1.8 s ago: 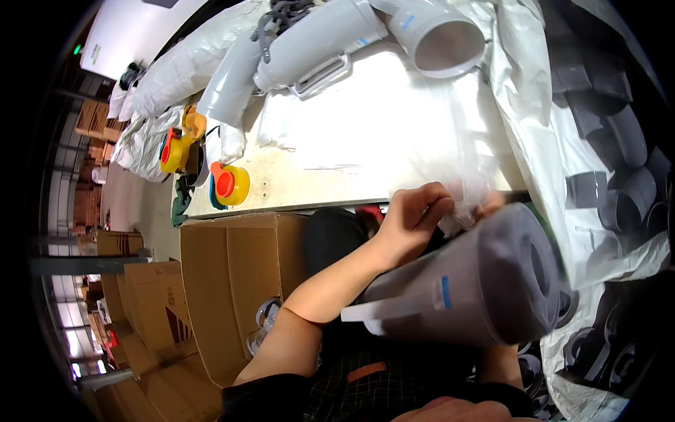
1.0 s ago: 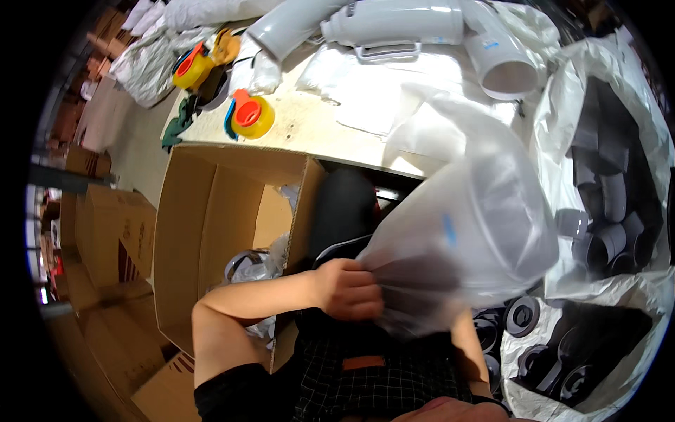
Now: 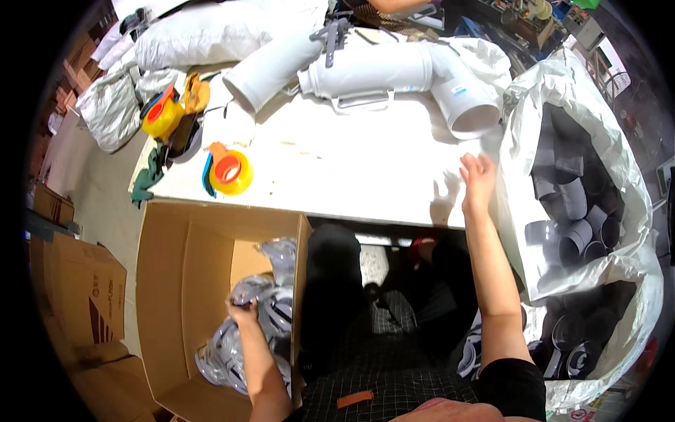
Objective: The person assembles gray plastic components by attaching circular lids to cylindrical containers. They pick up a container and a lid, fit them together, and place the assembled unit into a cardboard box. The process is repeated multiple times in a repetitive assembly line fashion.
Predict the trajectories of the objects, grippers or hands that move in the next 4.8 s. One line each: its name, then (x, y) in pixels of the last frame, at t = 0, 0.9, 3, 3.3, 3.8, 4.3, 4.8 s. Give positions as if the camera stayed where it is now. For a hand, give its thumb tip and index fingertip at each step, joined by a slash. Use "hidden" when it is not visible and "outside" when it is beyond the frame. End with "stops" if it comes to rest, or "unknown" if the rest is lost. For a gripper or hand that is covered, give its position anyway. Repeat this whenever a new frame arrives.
gray plastic flask body: (461, 93) (351, 154) (396, 258) (387, 284) (391, 295) (387, 292) (418, 295)
dark gray circular lid: hidden hidden (572, 266) (491, 231) (474, 229) (479, 225) (508, 267)
left hand: (226, 295)/(231, 288) (363, 221)/(364, 215) (507, 253)/(486, 178) (487, 259)/(456, 176) (459, 260)/(468, 214) (489, 222)/(466, 205) (411, 231)/(404, 236)
right hand: (467, 155)/(479, 155) (543, 221)/(573, 220) (550, 283)/(582, 279) (521, 267)/(506, 212) (460, 265)/(501, 231) (460, 247)/(491, 213) (543, 279)/(537, 272)

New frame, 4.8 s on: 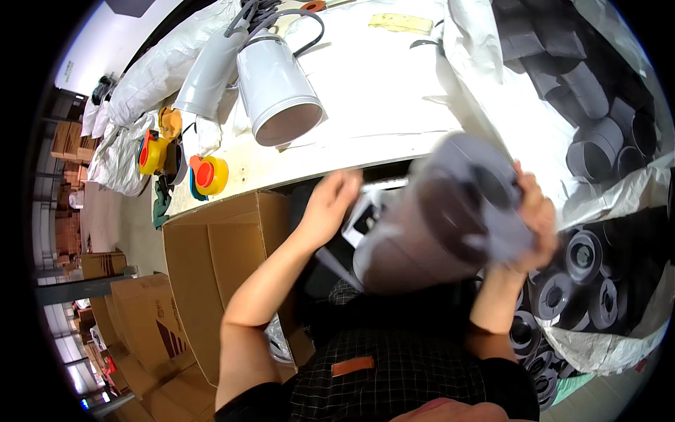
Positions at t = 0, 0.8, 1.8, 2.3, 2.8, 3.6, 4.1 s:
gray plastic flask body: (417, 241) (431, 223) (425, 245) (423, 234) (424, 238) (431, 269) (409, 198)
dark gray circular lid: (477, 200) (494, 197) (494, 224) (491, 211) (472, 177) (518, 258) (461, 118)
clear plastic bag: hidden (377, 129) (392, 146) (400, 145) (414, 133) (486, 156) (422, 168)
left hand: (359, 177)/(361, 183) (362, 99)/(364, 100) (413, 138)/(419, 152) (410, 142)/(415, 149) (421, 158)/(424, 160) (467, 148)/(463, 165) (340, 304)/(339, 296)
right hand: (535, 214)/(529, 203) (455, 140)/(443, 158) (440, 166)/(432, 146) (442, 157)/(435, 141) (446, 150)/(441, 138) (537, 231)/(545, 221) (415, 265)/(429, 245)

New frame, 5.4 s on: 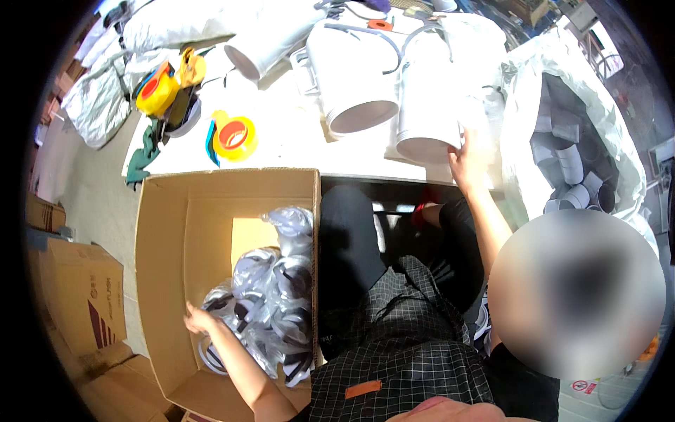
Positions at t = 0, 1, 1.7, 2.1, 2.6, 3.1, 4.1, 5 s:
gray plastic flask body: (430, 100) (452, 161) (498, 219) (519, 222) (526, 234) (525, 230) (576, 208) (491, 253)
dark gray cup cap: hidden (583, 202) (541, 226) (552, 232) hidden hidden hidden hidden
dark gray circular lid: hidden hidden hidden hidden (531, 277) (564, 246) (527, 182) (524, 251)
left hand: (184, 297)/(186, 304) (349, 174)/(354, 163) (325, 186)/(333, 171) (353, 208)/(361, 198) (498, 168)/(468, 189) (510, 167)/(492, 133) (538, 210)/(505, 129) (425, 198)/(422, 208)
right hand: (455, 150)/(461, 122) (549, 198)/(563, 195) (543, 219)/(537, 198) (548, 252)/(558, 217) (511, 279)/(520, 273) (566, 252)/(579, 237) (544, 218)/(540, 177) (568, 250)/(555, 251)

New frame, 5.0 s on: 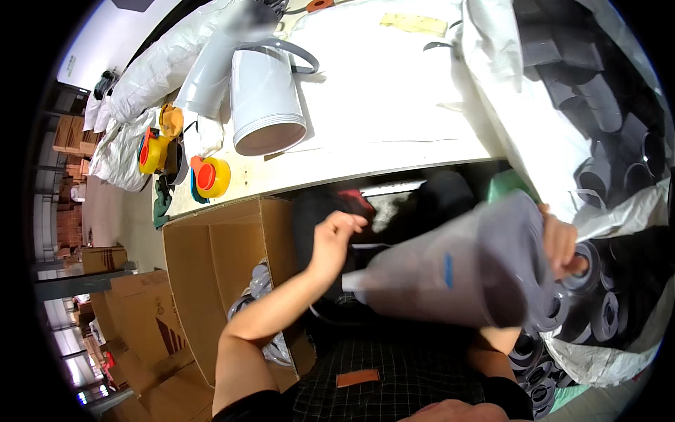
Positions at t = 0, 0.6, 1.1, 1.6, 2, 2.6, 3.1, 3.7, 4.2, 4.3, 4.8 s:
gray plastic flask body: (438, 276) (447, 261) (432, 253) (430, 267) (429, 269) (313, 194) (211, 288) hidden hidden hidden hidden
dark gray circular lid: (514, 262) (514, 244) (507, 227) (504, 250) (522, 236) (254, 113) hidden hidden hidden hidden hidden
clear plastic bag: hidden (402, 123) (385, 120) (409, 164) (486, 180) (307, 168) (210, 288) hidden hidden hidden hidden
gray plastic flask body: (266, 100) (266, 100) (266, 100) (266, 100) (266, 100) (266, 100) (266, 100) (252, 119) (298, 173) (328, 170) (363, 152)
dark gray cup cap: hidden hidden hidden hidden hidden hidden hidden hidden (604, 184) (604, 184) (570, 173)
left hand: (356, 207)/(366, 214) (378, 120)/(373, 123) (354, 92)/(362, 99) (417, 173)/(421, 180) (444, 243)/(453, 237) (358, 333)/(360, 324) (193, 302)/(192, 289) (262, 238)/(244, 220) (222, 259)/(222, 242) (238, 236)/(241, 217) (269, 203)/(281, 183)
right hand: (585, 263)/(565, 262) (564, 190)/(548, 186) (418, 164)/(414, 167) (464, 155)/(454, 147) (529, 208)/(519, 199) (359, 255)/(355, 231) (293, 272)/(291, 259) (265, 139)/(253, 119) (440, 161)/(445, 150) (511, 161)/(526, 146) (577, 189)/(583, 186)

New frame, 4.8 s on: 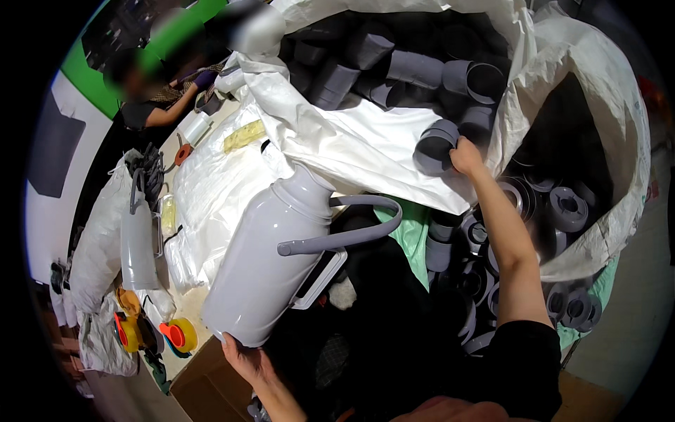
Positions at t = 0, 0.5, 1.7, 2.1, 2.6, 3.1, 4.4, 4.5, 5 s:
gray plastic flask body: (269, 258) (261, 261) (295, 305) (310, 322) (297, 342) (301, 319) (346, 306) (346, 304) (364, 308)
dark gray cup cap: (437, 147) (359, 245) hidden hidden hidden hidden hidden hidden hidden
dark gray circular lid: hidden (507, 263) (510, 251) (219, 315) (224, 332) (214, 314) (356, 250) (354, 247) (359, 251)
left hand: (220, 333)/(222, 315) (221, 347)/(222, 331) (211, 299)/(220, 304) (254, 312)/(233, 223) (288, 339)/(229, 289) (236, 257)/(234, 264) (249, 270)/(243, 269) (249, 259)/(240, 258) (253, 246)/(253, 243)
right hand: (454, 151)/(459, 143) (372, 254)/(375, 211) (499, 268)/(511, 246) (324, 290)/(310, 213) (319, 294)/(317, 224) (271, 287)/(260, 253) (394, 202)/(391, 218) (389, 197)/(386, 213) (308, 233)/(307, 226)

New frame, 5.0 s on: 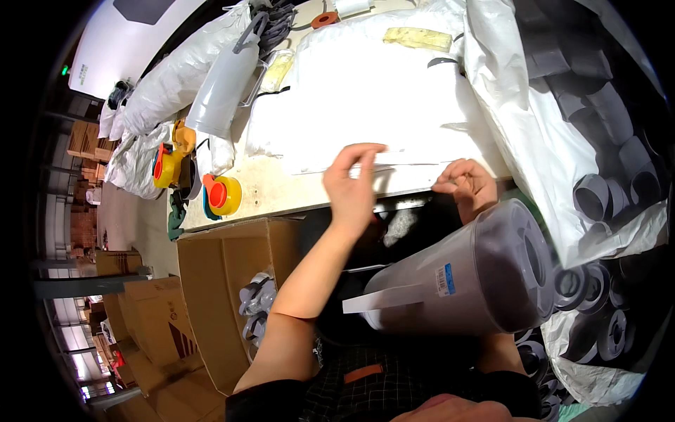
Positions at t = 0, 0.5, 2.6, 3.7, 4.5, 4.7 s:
gray plastic flask body: (438, 290) (440, 276) (218, 295) hidden hidden hidden
dark gray circular lid: (515, 264) (505, 253) hidden hidden hidden hidden
clear plastic bag: (395, 142) (398, 140) (221, 288) hidden hidden hidden
gray plastic flask body: (224, 87) (224, 87) (224, 87) (216, 87) (350, 175) (370, 183)
dark gray cup cap: (592, 197) (592, 197) (592, 197) (592, 197) (594, 197) (582, 180)
left hand: (382, 160)/(384, 157) (382, 133)/(386, 137) (232, 296)/(244, 294) (206, 106)/(206, 104) (264, 233)/(274, 215) (285, 233)/(293, 219)
right hand: (447, 187)/(447, 176) (431, 193)/(430, 190) (288, 287)/(282, 274) (372, 260)/(372, 250) (594, 197)/(607, 191) (588, 203)/(604, 194)

